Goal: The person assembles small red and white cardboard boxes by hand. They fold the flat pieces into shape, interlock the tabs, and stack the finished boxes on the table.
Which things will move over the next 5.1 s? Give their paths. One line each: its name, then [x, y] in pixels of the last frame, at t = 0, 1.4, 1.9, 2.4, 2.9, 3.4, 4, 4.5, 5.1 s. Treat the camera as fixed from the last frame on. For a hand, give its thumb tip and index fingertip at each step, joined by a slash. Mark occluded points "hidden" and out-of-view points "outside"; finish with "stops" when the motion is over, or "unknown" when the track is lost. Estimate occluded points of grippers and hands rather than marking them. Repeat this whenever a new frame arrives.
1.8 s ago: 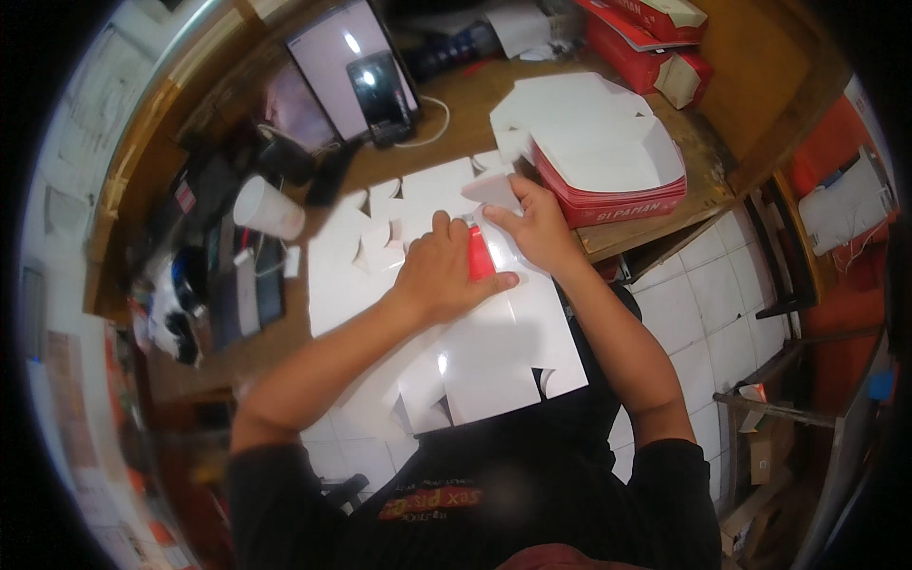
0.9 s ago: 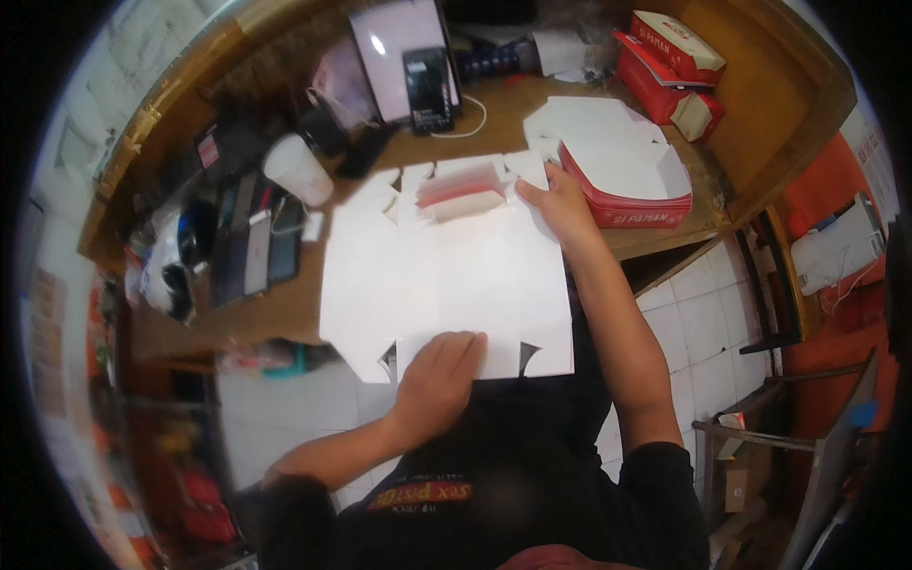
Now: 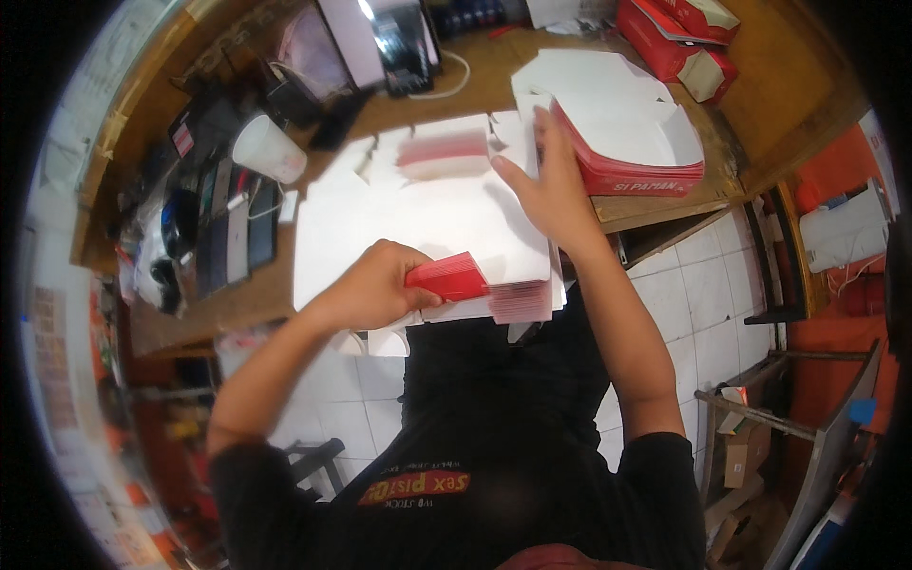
stack of flat red and white box blanks: [435, 228] [438, 205] [417, 203] [426, 180] [420, 182] [426, 171] [422, 180] [412, 197] [374, 249]
left hand: [434, 301]/[435, 290] [442, 256]/[429, 239] [436, 263]/[429, 222] [433, 220]/[448, 185] [444, 232]/[454, 213] [448, 224]/[454, 212] [448, 232]/[456, 214] [447, 260]/[457, 225] [334, 309]/[348, 305]
right hand: [496, 167]/[516, 127] [510, 229]/[532, 206] [497, 200]/[512, 179] [497, 160]/[509, 148] [521, 233]/[532, 202] [516, 236]/[514, 199] [519, 242]/[512, 222] [527, 247]/[552, 184] [513, 262]/[521, 202]

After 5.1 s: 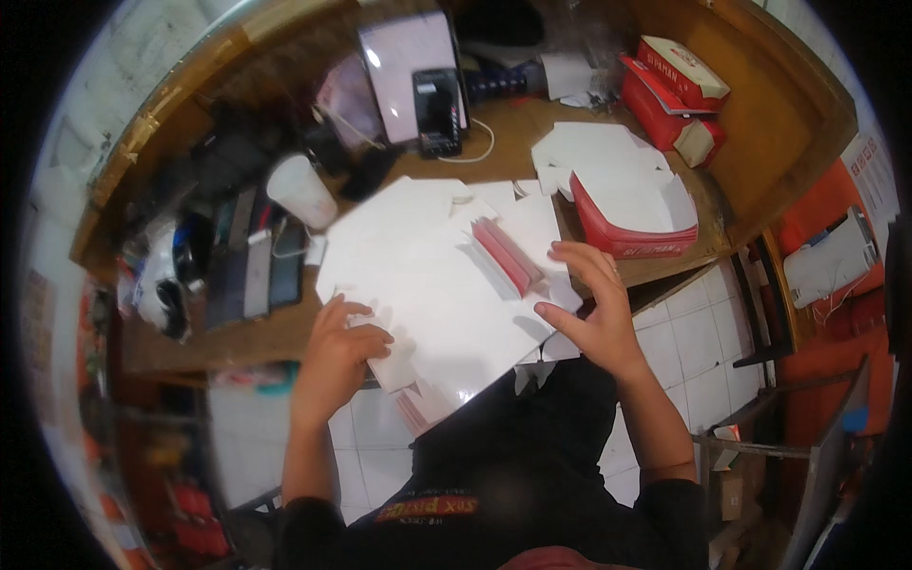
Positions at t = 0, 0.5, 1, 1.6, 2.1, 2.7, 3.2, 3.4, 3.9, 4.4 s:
red and white cardboard box: hidden hidden hidden [449, 302] [441, 297] [379, 308] [280, 413] [265, 398] [267, 406] [328, 460]
left hand: [366, 351]/[381, 348] [422, 198]/[431, 174] [439, 161]/[437, 123] [500, 267]/[466, 287] [462, 282]/[464, 273] [357, 272]/[357, 242] [329, 371]/[315, 323] [294, 383]/[304, 325] [460, 498]/[447, 404] [361, 509]/[363, 501]
right hand: [541, 315]/[550, 263] [548, 243]/[535, 218] [551, 203]/[528, 199] [536, 215]/[525, 212] [547, 243]/[539, 217] [478, 401]/[475, 362] [436, 406]/[423, 406] [423, 418]/[422, 419] [473, 368]/[481, 328] [352, 468]/[327, 443]

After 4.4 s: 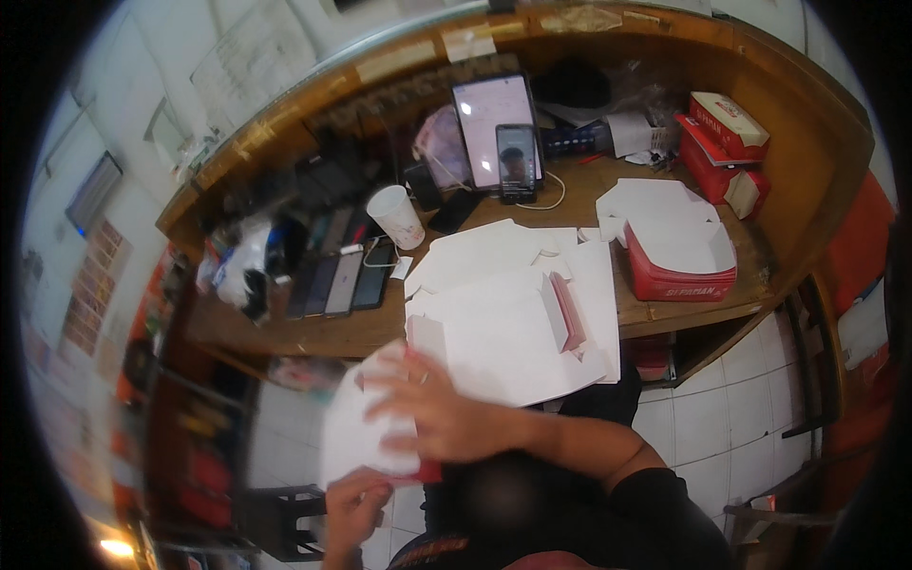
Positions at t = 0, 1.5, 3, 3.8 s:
red and white cardboard box: [378, 420] [307, 436] [659, 234] [658, 231]
left hand: [388, 491]/[392, 484] [371, 512]/[363, 500] [655, 283]/[645, 268] [555, 308]/[533, 294]
right hand: [395, 437]/[380, 410] [339, 426]/[329, 370] [702, 279]/[700, 245] [602, 291]/[598, 265]

